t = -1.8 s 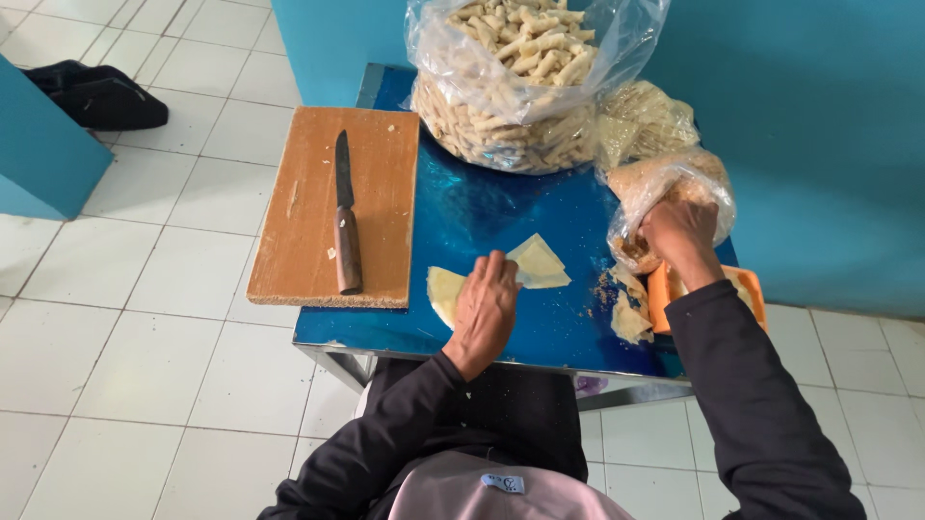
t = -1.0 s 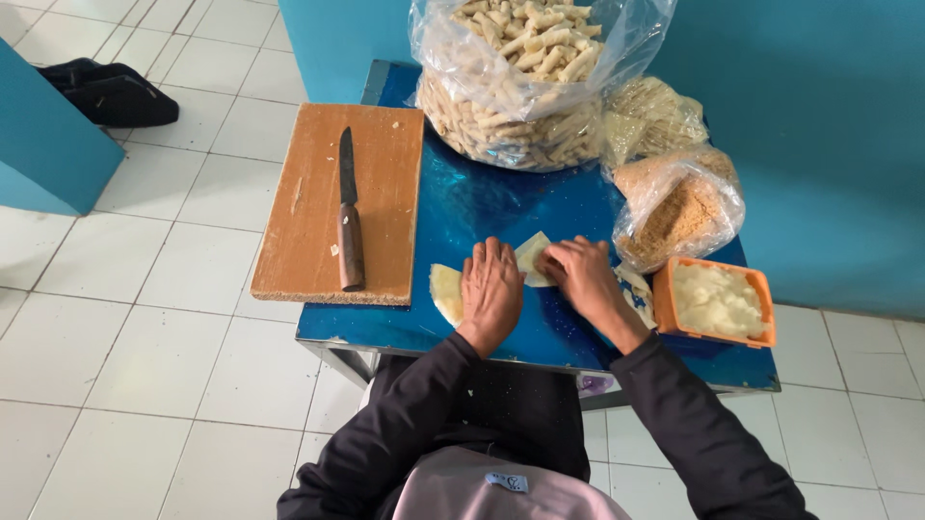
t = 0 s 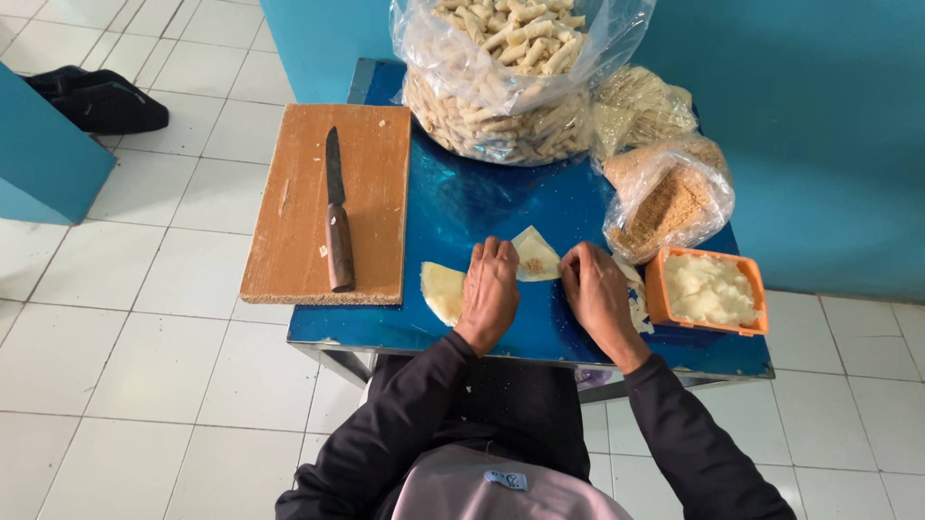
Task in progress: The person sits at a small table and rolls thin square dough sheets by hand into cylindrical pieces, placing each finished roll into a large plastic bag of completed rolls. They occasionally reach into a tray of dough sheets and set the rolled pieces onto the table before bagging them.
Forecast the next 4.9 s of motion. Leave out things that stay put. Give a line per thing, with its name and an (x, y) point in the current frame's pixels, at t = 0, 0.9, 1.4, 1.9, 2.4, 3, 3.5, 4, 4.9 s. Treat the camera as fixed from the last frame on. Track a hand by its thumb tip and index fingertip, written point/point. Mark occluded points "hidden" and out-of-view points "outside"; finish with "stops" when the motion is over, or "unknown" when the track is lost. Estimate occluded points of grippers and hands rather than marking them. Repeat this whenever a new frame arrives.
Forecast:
thin dough sheet with filling: (535, 256) (533, 252) (534, 251) (532, 248) (532, 247) (533, 244) (528, 238) (535, 228) (547, 236)
left hand: (500, 274)/(509, 261) (531, 285)/(530, 263) (512, 264)/(526, 257) (523, 254)/(520, 256) (516, 248)/(517, 251) (518, 248)/(521, 249) (506, 247)/(513, 234) (511, 248)/(506, 234) (546, 244)/(548, 231)
right hand: (565, 262)/(572, 262) (555, 265)/(554, 259) (546, 264)/(543, 257) (540, 266)/(544, 257) (540, 261)/(542, 251) (539, 255)/(543, 249) (555, 260)/(538, 229) (540, 233)/(534, 196) (558, 244)/(557, 199)

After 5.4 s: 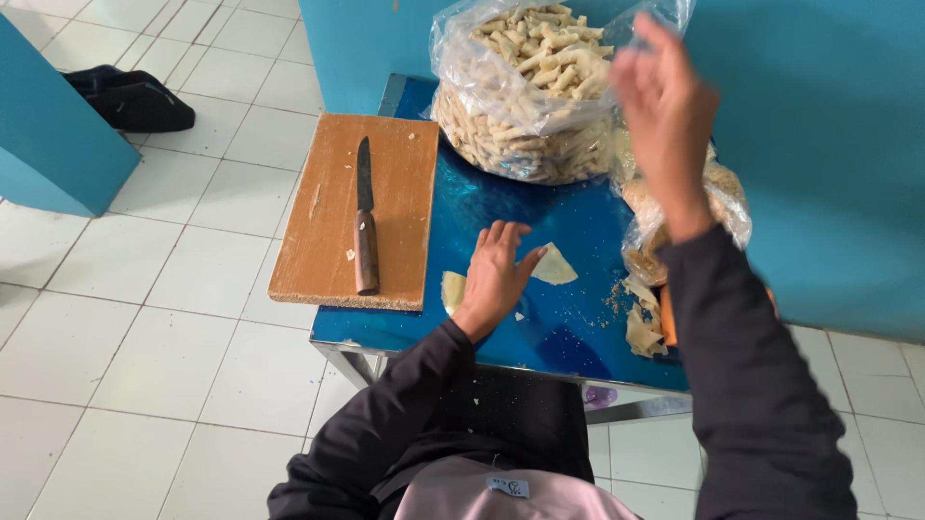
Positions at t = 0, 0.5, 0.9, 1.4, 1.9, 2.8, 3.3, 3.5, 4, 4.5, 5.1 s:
left hand: (541, 252)/(525, 232) (518, 267)/(518, 255) (513, 261)/(515, 253) (527, 262)/(527, 247) (534, 278)/(539, 254) (540, 283)/(543, 262) (538, 284)/(542, 265) (540, 282)/(542, 266) (536, 251)/(538, 250) (535, 260)/(531, 262) (542, 251)/(537, 249)
right hand: (614, 60)/(635, 20) (680, 241)/(678, 245) (670, 248)/(676, 257) (548, 269)/(546, 264) (587, 286)/(565, 266) (569, 267)/(578, 266) (570, 282)/(558, 266) (561, 272)/(559, 268) (556, 259)/(553, 255) (549, 272)/(554, 263) (548, 264)/(554, 257)

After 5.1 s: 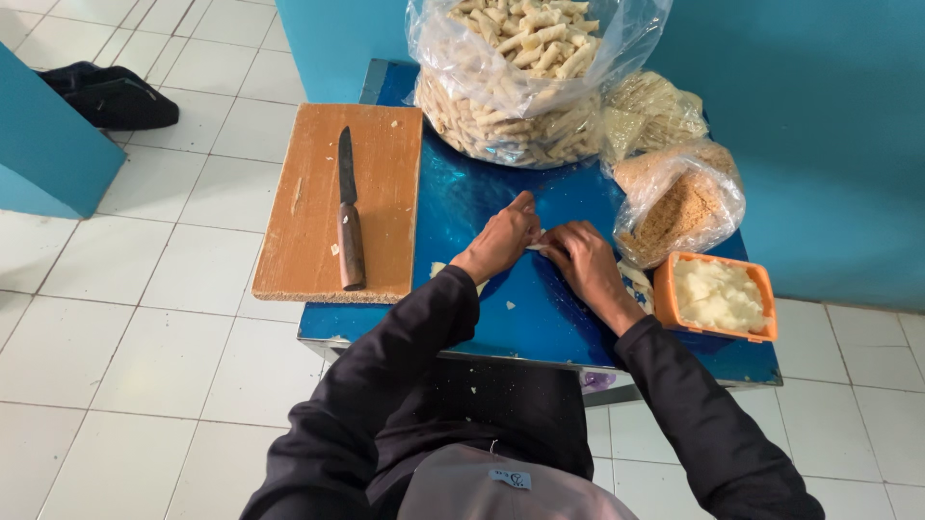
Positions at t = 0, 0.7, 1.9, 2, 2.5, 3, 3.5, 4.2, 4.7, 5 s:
stack of dough sheets: (438, 270) (438, 270) (463, 300) (470, 291) (504, 264) (501, 275) (477, 273) (510, 287) (507, 292) (481, 287)
thin dough sheet with filling: (536, 246) (544, 233) (552, 148) hidden hidden hidden hidden hidden hidden hidden
thin dough sheet: hidden hidden hidden hidden hidden (538, 266) (521, 253) stops
thin dough sheet: hidden hidden hidden hidden hidden hidden hidden hidden (534, 282) (564, 242)
left hand: (535, 237)/(530, 234) (528, 229)/(535, 225) (462, 279)/(457, 259) (465, 272)/(456, 259) (495, 252)/(507, 249) (501, 266)/(510, 254) (461, 267)/(477, 256) (508, 290)/(499, 286) (499, 283)/(509, 283) (465, 275)/(477, 270)
right hand: (541, 249)/(547, 242) (556, 235)/(553, 230) (583, 168)/(561, 158) (613, 127)/(595, 98) (515, 269)/(517, 260) (558, 265)/(548, 263) (535, 266)/(527, 252) (528, 285)/(524, 277) (549, 280)/(544, 280) (564, 243)/(562, 239)

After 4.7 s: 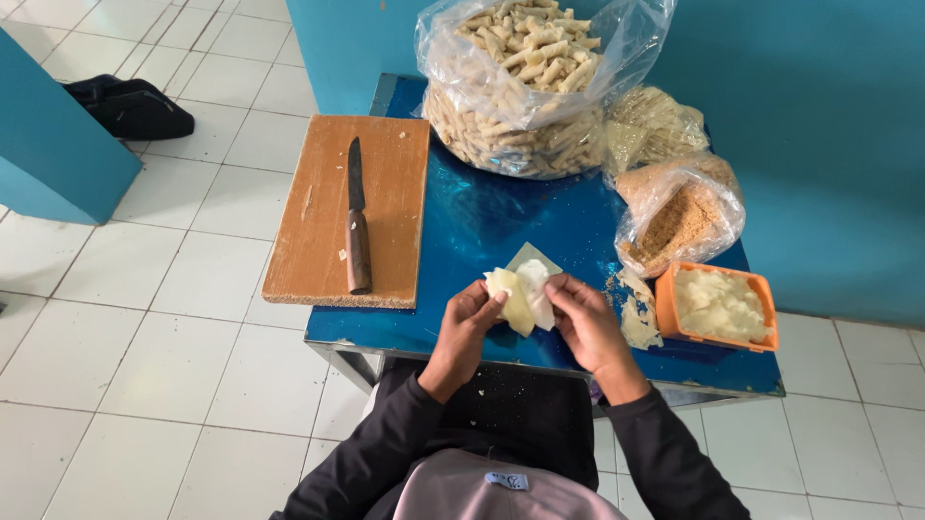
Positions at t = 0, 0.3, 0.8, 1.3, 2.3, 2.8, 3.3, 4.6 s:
stack of dough sheets: (509, 298) (486, 291) (484, 287) (503, 298) (488, 298) (468, 294) (452, 301) (496, 318)
thin dough sheet: (538, 292) (568, 253) (531, 272) stops
thin dough sheet: hidden hidden hidden hidden (531, 298) (545, 285) (567, 277) (536, 283)
left hand: (503, 292)/(513, 291) (469, 283)/(481, 278) (468, 284)/(478, 285) (499, 293)/(494, 296) (471, 286)/(488, 280) (446, 284)/(465, 280) (435, 288)/(469, 269) (488, 321)/(512, 318)
right hand: (552, 290)/(547, 289) (568, 253)/(565, 249) (536, 294)/(529, 279) (521, 294)/(518, 290) (554, 287)/(546, 284) (571, 272)/(564, 278) (589, 265)/(582, 264) (554, 272)/(544, 263)

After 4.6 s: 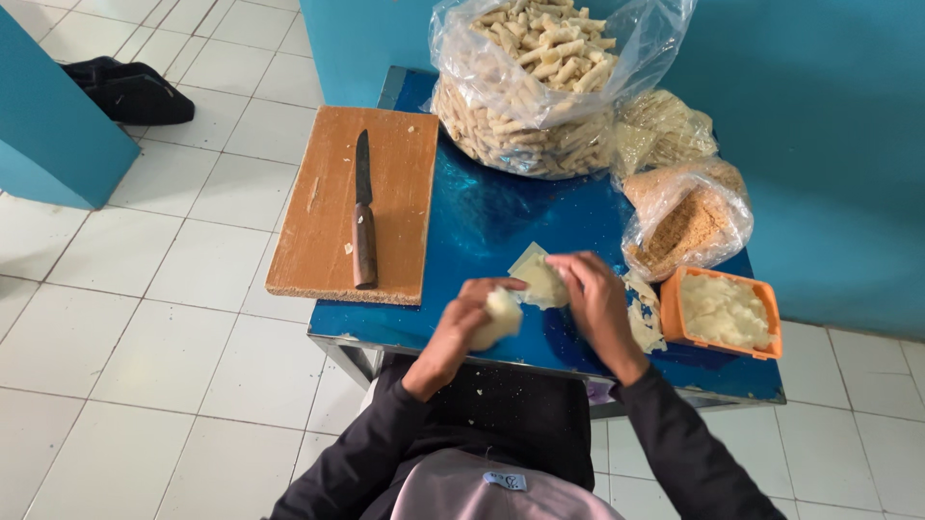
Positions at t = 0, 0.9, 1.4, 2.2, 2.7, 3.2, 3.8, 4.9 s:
stack of dough sheets: (497, 316) (530, 341) (504, 303) (454, 296) (459, 292) (461, 300) (472, 302) (501, 303)
thin dough sheet: hidden hidden hidden (512, 329) (512, 331) (552, 297) (533, 293) (539, 288)
left hand: (490, 320)/(514, 318) (521, 330)/(527, 323) (502, 305)/(506, 306) (441, 286)/(452, 281) (470, 290)/(461, 273) (472, 295)/(469, 288) (456, 286)/(475, 276) (486, 299)/(489, 303)
right hand: (557, 273)/(547, 263) (624, 229)/(622, 226) (506, 321)/(523, 297) (516, 342)/(514, 311) (519, 329)/(526, 323) (562, 298)/(570, 295) (545, 293)/(558, 286) (499, 317)/(513, 302)

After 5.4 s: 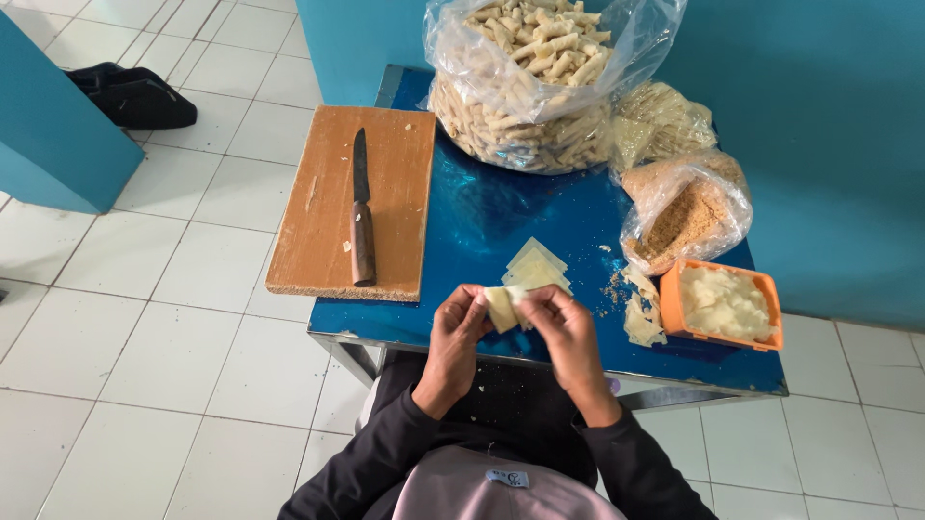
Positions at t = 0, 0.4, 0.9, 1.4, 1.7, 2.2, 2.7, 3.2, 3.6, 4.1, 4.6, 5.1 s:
stack of dough sheets: (499, 308) (477, 303) (482, 305) (507, 308) (514, 313) (499, 302) (489, 303) (491, 306) (497, 297) (513, 309) (500, 318) (487, 302)
thin dough sheet: (520, 303) (573, 295) (539, 296) (543, 297) (543, 297) (543, 297) (543, 297) (543, 297) (543, 297) (543, 297) hidden hidden
torn dough sheet: hidden hidden hidden hidden hidden (550, 307) (569, 315) (621, 306) (602, 276) (578, 237) stops
left hand: (480, 293)/(490, 300) (446, 290)/(457, 290) (460, 296)/(463, 297) (495, 303)/(500, 308) (511, 308)/(502, 304) (483, 300)/(478, 300) (474, 300)/(469, 301) (467, 292)/(474, 291) (474, 298)/(481, 293) (512, 313)/(497, 296) (493, 315)/(504, 304) (478, 300)/(476, 296)
right hand: (523, 304)/(519, 301) (592, 291)/(587, 285) (533, 322)/(531, 308) (510, 313)/(517, 301) (527, 311)/(516, 308) (576, 308)/(562, 294) (580, 318)/(578, 298) (633, 309)/(627, 295) (566, 261)/(578, 227) (517, 312)/(512, 302) (553, 310)/(545, 305) (561, 306)/(556, 298)

